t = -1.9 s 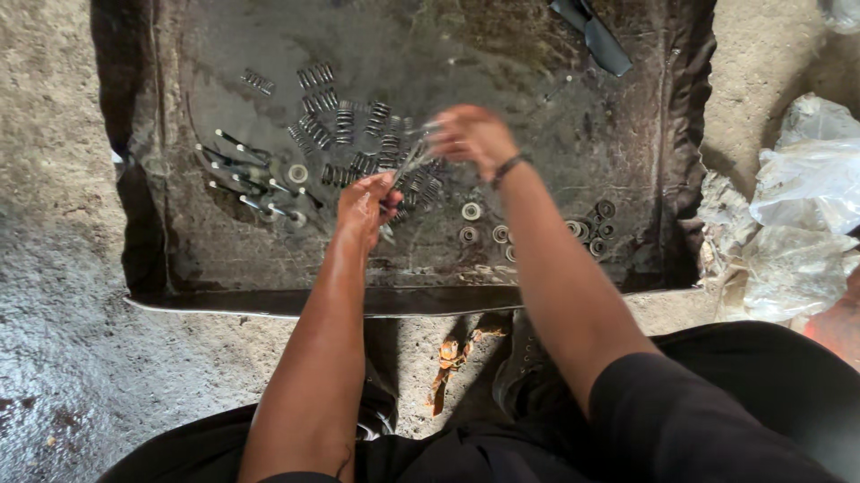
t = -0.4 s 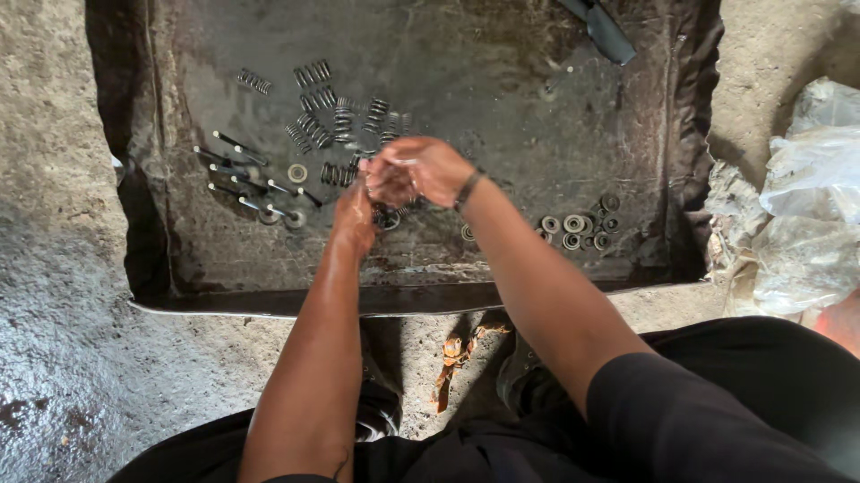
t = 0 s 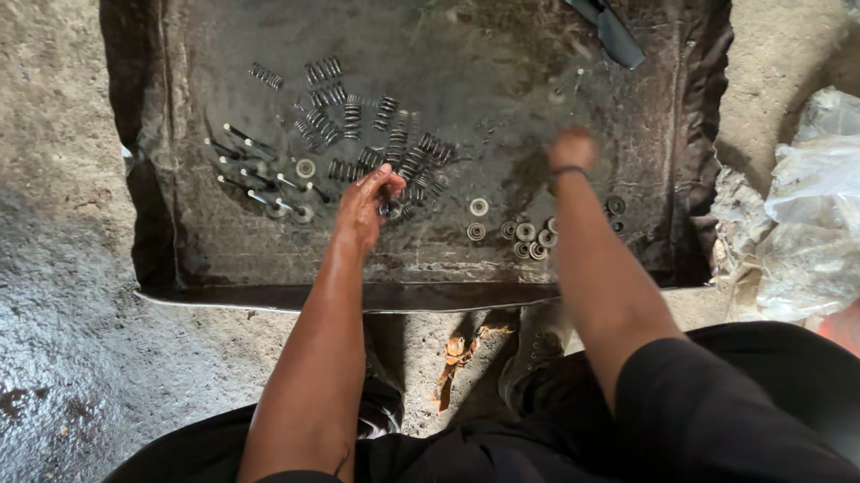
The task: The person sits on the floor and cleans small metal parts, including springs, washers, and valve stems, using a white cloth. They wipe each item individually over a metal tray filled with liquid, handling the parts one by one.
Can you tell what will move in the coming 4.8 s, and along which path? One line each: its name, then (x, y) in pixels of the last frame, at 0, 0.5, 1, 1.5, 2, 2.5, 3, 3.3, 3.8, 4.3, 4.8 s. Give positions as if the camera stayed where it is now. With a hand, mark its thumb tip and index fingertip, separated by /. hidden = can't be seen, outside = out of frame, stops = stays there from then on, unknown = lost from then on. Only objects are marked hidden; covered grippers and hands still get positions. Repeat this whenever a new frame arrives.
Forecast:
dark engine valve: (388, 199) (389, 207) (406, 217) (394, 233) (431, 240) (315, 244) (235, 215) (237, 212) (229, 207) stops
silver engine valve with pale face: (567, 85) (567, 85) (567, 85) (567, 85) (567, 85) (567, 85) (567, 85) hidden hidden hidden (544, 95)
left hand: (385, 167)/(396, 182) (380, 167)/(392, 172) (398, 176)/(406, 186) (399, 188)/(407, 193) (426, 207)/(423, 213) (320, 218)/(318, 218) (240, 206)/(237, 199) (239, 205)/(237, 198) (217, 199)/(207, 193) (442, 180)/(438, 174) (465, 223)/(466, 222)
right hand: (532, 133)/(532, 133) (399, 150)/(395, 161) (425, 221)/(422, 213) (431, 237)/(431, 241) (458, 218)/(455, 223) (445, 233)/(446, 237) (428, 220)/(429, 226) (429, 217)/(430, 223) (441, 208)/(441, 213) (537, 107)/(544, 90) (548, 116)/(549, 111)

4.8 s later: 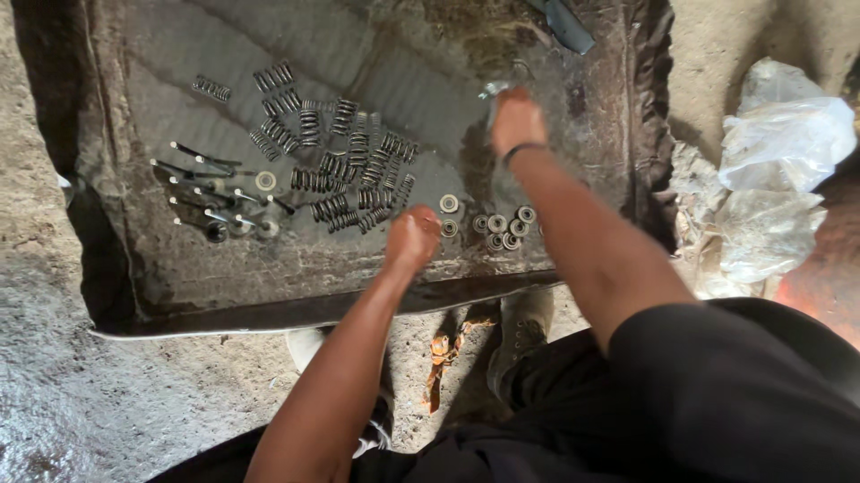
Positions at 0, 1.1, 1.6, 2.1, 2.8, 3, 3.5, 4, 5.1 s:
silver engine valve with pale face: (497, 91) (417, 136) (362, 198) (357, 191) (354, 199) (367, 194) hidden hidden (461, 213)
left hand: (433, 223)/(434, 222) (398, 199)/(397, 197) (371, 188)/(368, 187) (359, 184)/(367, 184) (327, 173)/(357, 188) (361, 181)/(371, 180) (382, 163)/(392, 153) (398, 182)/(427, 171) (461, 236)/(460, 188)
right hand: (502, 110)/(503, 106) (409, 161)/(412, 162) (470, 135)/(460, 140) (406, 139)/(407, 162) (507, 128)/(486, 141) (420, 145)/(416, 168) (347, 148)/(362, 174) (417, 178)/(422, 172) (446, 193)/(435, 185)

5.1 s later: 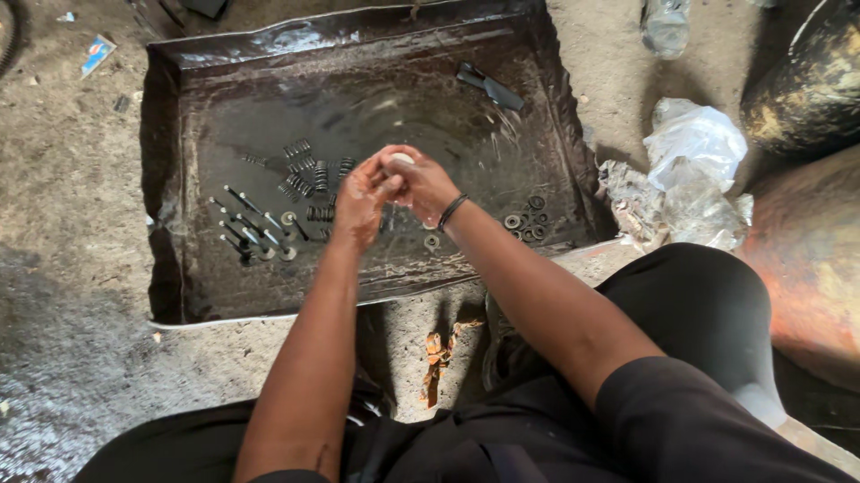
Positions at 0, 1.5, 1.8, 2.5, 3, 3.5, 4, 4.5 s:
silver engine valve with pale face: (400, 164) (392, 177) (387, 168) (392, 179) (375, 175) (383, 170) (368, 176) (379, 183)
left hand: (402, 179)/(398, 149) (397, 179)/(394, 149) (387, 183)/(386, 146) (406, 195)/(389, 140) (385, 193)/(374, 144) (395, 175)/(374, 128) (366, 160)/(371, 165) (374, 172)/(380, 180)
right hand: (390, 156)/(384, 156) (390, 152)/(386, 160) (381, 165)/(376, 153) (388, 158)/(388, 159) (378, 176)/(361, 151) (382, 147)/(373, 151) (369, 182)/(379, 180) (373, 186)/(386, 189)

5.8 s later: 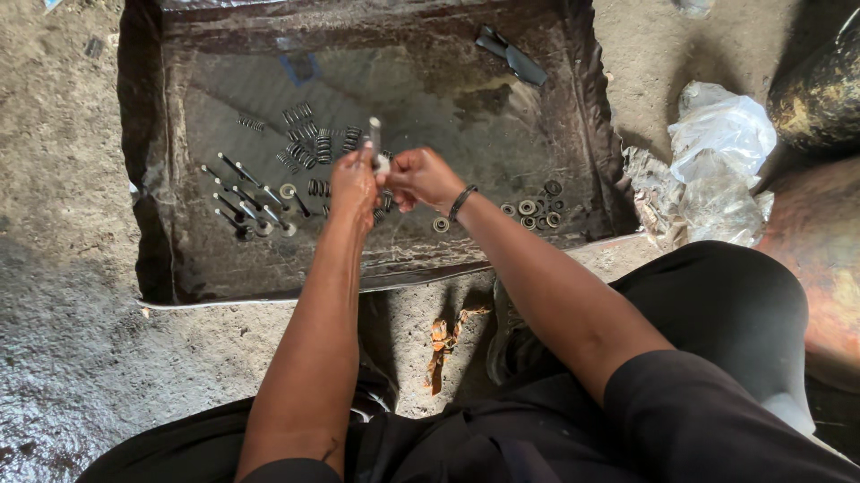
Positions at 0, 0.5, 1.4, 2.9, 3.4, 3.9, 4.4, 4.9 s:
silver engine valve with pale face: (378, 146) (397, 146) (439, 132) (436, 159) (438, 166) (386, 174) (344, 173) (348, 176)
left hand: (369, 145)/(380, 165) (380, 145)/(394, 172) (423, 172)/(421, 164) (435, 168)/(431, 177) (435, 171)/(430, 181) (385, 184)/(385, 188) (320, 155)/(349, 159) (340, 165)/(350, 160)
right hand: (379, 175)/(395, 187) (385, 169)/(383, 162) (446, 92)/(430, 113) (486, 68)/(475, 114) (473, 83)/(471, 125) (460, 155)/(451, 178) (507, 155)/(491, 163) (344, 135)/(338, 142)

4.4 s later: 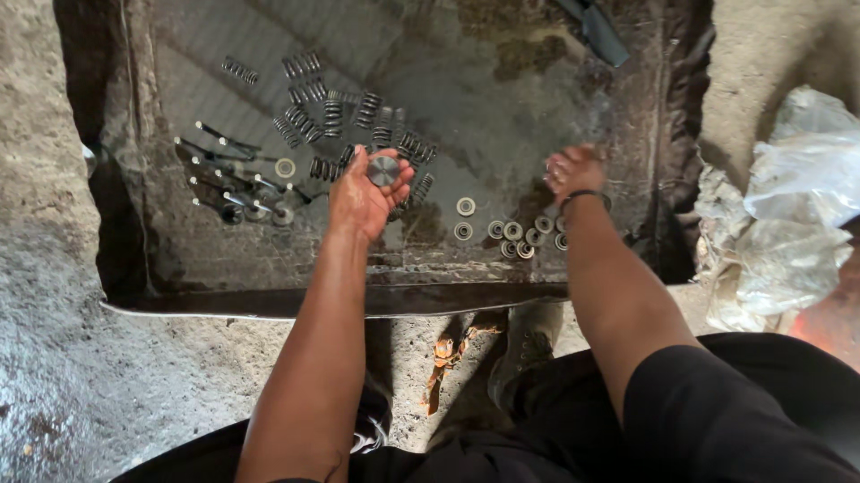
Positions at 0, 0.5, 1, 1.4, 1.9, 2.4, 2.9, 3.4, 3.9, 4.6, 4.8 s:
silver engine valve with pale face: (383, 172) (387, 174) (383, 138) (387, 130) (376, 176) (383, 200) (382, 197) (384, 197) (387, 191) (431, 223) (432, 222)
left hand: (356, 147)/(391, 153) (379, 160)/(391, 151) (382, 168)/(384, 153) (369, 168)/(378, 162) (390, 185)/(384, 177) (360, 163)/(379, 189) (367, 158)/(387, 188) (378, 167)/(395, 182) (378, 153)/(402, 175) (405, 175)/(441, 201) (393, 179)/(439, 210)
right hand: (577, 147)/(553, 152) (391, 139)/(382, 144) (518, 162)/(509, 170) (414, 138)/(398, 147) (510, 155)/(501, 164) (394, 139)/(381, 144) (490, 150)/(479, 162) (479, 104)/(465, 103) (440, 137)/(437, 163) (430, 173)/(429, 173) (436, 217)/(433, 207)

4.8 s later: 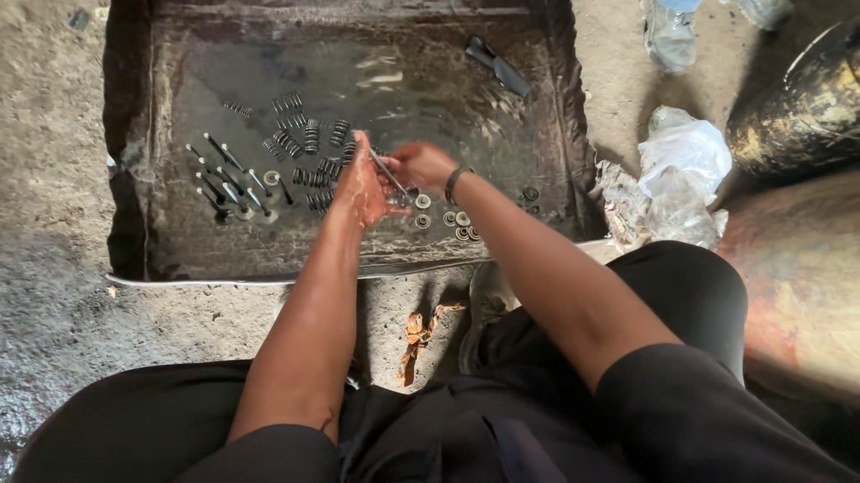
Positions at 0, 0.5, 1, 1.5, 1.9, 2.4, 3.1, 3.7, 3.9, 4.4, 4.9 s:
silver engine valve with pale face: (388, 173) (370, 177) (403, 167) (403, 144) (408, 148) (401, 141) (411, 131) (391, 132) (394, 135) (382, 133) (386, 130)
left hand: (355, 134)/(394, 165) (360, 156)/(379, 171) (394, 161)/(396, 167) (402, 160)/(409, 151) (403, 156)/(413, 155) (398, 150)/(406, 139) (376, 130)/(376, 133) (406, 137)/(404, 132) (411, 144)/(408, 141) (387, 125)/(391, 137) (394, 127)/(394, 133)
right hand: (392, 175)/(389, 170) (397, 200)/(385, 174) (410, 129)/(412, 151) (414, 144)/(400, 138) (404, 131)/(406, 143) (417, 107)/(398, 134) (443, 102)/(427, 125) (414, 140)/(407, 157) (413, 145)/(405, 164) (409, 145)/(400, 149) (406, 148)/(409, 143)

